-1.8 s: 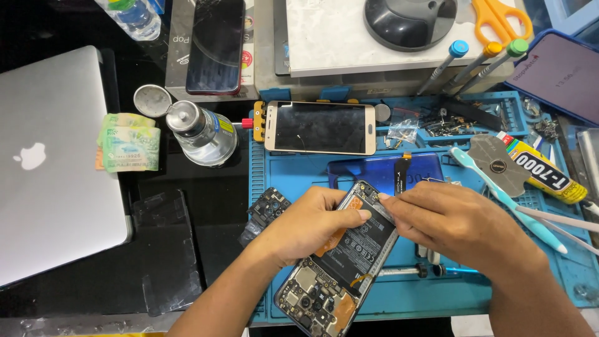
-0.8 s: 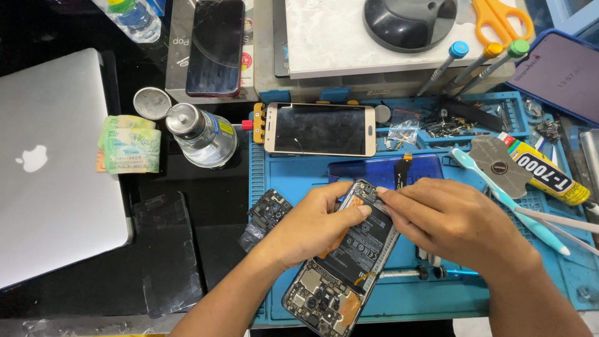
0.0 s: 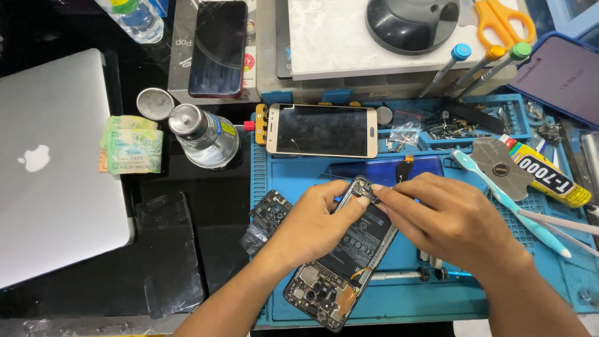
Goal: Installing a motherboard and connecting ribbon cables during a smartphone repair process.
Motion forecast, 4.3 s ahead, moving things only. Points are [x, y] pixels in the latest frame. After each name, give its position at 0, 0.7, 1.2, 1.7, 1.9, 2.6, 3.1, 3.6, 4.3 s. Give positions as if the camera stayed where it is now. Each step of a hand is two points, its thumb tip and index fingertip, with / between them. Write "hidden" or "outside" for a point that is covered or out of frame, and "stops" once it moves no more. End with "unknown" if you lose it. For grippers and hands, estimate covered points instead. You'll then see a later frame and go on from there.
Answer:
opened smartphone with exposed battery: [344, 254] [349, 255] [358, 257] [355, 251] [359, 251] [358, 244] [321, 203] [323, 201] [346, 229]
small charging circuit board: [368, 190] [371, 190] [378, 192] [382, 200] [416, 178] [396, 182] [328, 153] [331, 152] [370, 188]
tiny black rubber cap: hidden hidden hidden hidden hidden hidden [368, 232] [367, 234] [421, 187]
left hand: [366, 195]/[373, 208] [369, 204]/[363, 216] [376, 213]/[380, 217] [369, 204]/[383, 201] [373, 205]/[386, 198] [374, 208]/[382, 198] [320, 157]/[329, 169] [321, 154]/[330, 166] [361, 186]/[364, 199]
right hand: [385, 206]/[380, 191] [382, 204]/[379, 187] [383, 214]/[387, 196] [389, 219]/[391, 207] [431, 185]/[433, 180] [414, 194]/[421, 174] [405, 188]/[404, 181] [368, 241]/[373, 237] [425, 191]/[416, 184]

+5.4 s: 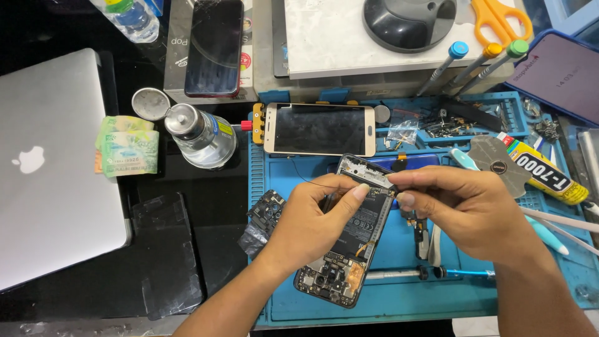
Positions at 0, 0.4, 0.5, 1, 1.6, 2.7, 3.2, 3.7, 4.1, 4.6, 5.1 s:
right hand: [406, 200]/[394, 180] [408, 201]/[389, 183] [406, 202]/[389, 183] [411, 187]/[402, 181] [398, 191]/[389, 185] [397, 184]/[389, 188] [397, 183]/[391, 193] [398, 183]/[391, 191] [395, 184]/[389, 191] [394, 187]/[386, 191] [394, 190]/[385, 189]

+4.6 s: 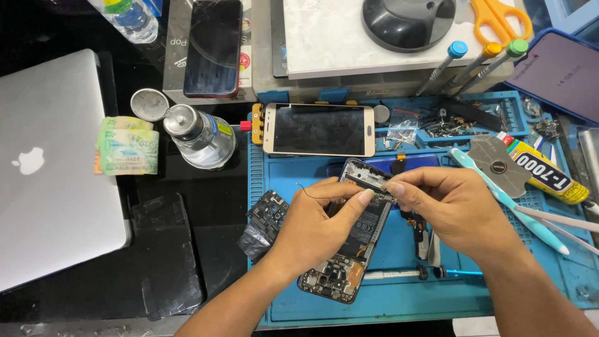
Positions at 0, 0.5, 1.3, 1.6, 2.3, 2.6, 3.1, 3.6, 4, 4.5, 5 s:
right hand: [393, 187]/[385, 191] [393, 190]/[384, 189] [391, 194]/[382, 190] [390, 200]/[381, 184] [388, 206]/[380, 179] [387, 210]/[377, 184] [388, 206]/[382, 182] [386, 205]/[383, 193] [387, 205]/[382, 186] [386, 205]/[381, 196] [395, 193]/[385, 183]

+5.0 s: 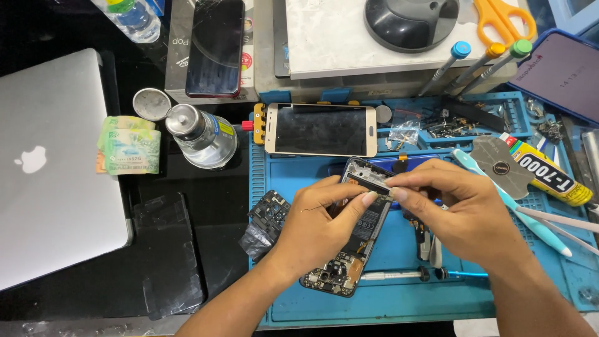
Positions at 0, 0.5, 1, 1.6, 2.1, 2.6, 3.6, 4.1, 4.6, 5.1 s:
opened smartphone with exposed battery: [349, 227] [349, 225] [348, 227] [348, 228] [348, 228] [348, 229] [348, 229] [349, 228] [356, 238] [360, 235]
right hand: [396, 194]/[387, 184] [405, 193]/[398, 172] [404, 195]/[389, 186] [402, 194]/[384, 191] [401, 192]/[386, 187] [399, 197]/[381, 192] [393, 202]/[380, 189] [413, 217]/[409, 183] unknown

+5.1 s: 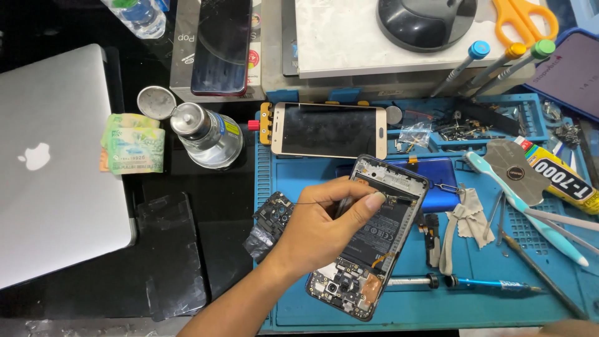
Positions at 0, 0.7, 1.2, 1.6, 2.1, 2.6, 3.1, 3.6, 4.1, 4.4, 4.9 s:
opened smartphone with exposed battery: [368, 238] [373, 220] [375, 218] [368, 225] [367, 229] [369, 228] [368, 233] [365, 236] stops
small charging circuit board: [390, 200] [384, 206] [385, 210] [382, 200] [392, 169] [384, 177] [381, 178] [376, 180] stops
left hand: [378, 199]/[385, 202] [387, 213]/[387, 193] [380, 214]/[386, 195] [389, 207]/[387, 203] [390, 207]/[376, 175] [393, 209]/[369, 142] [382, 195]/[375, 157] [374, 190]/[372, 164] [373, 190]/[371, 171] [375, 192]/[373, 162] [376, 194]/[377, 166]

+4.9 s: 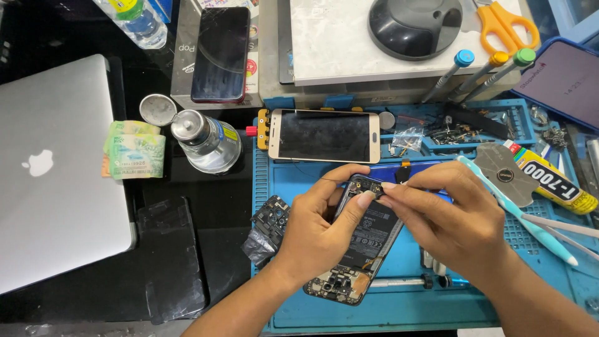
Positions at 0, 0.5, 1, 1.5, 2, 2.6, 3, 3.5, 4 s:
small charging circuit board: [368, 188] [371, 190] [374, 192] [373, 190] [374, 192] [376, 196] [374, 193] [372, 192] [379, 197]
left hand: [368, 197]/[369, 170] [368, 198]/[369, 164] [368, 199]/[377, 173] [369, 199]/[372, 172] [369, 201]/[371, 165] [373, 206]/[370, 159] [373, 205]/[370, 165] [368, 199]/[373, 165] [372, 202]/[379, 181]
right hand: [386, 199]/[388, 189] [385, 202]/[390, 197] [390, 206]/[400, 198] [389, 208]/[394, 196] [389, 208]/[395, 205] [390, 213]/[400, 210] [386, 209]/[396, 209] [387, 206]/[391, 203] [390, 210]/[400, 191]

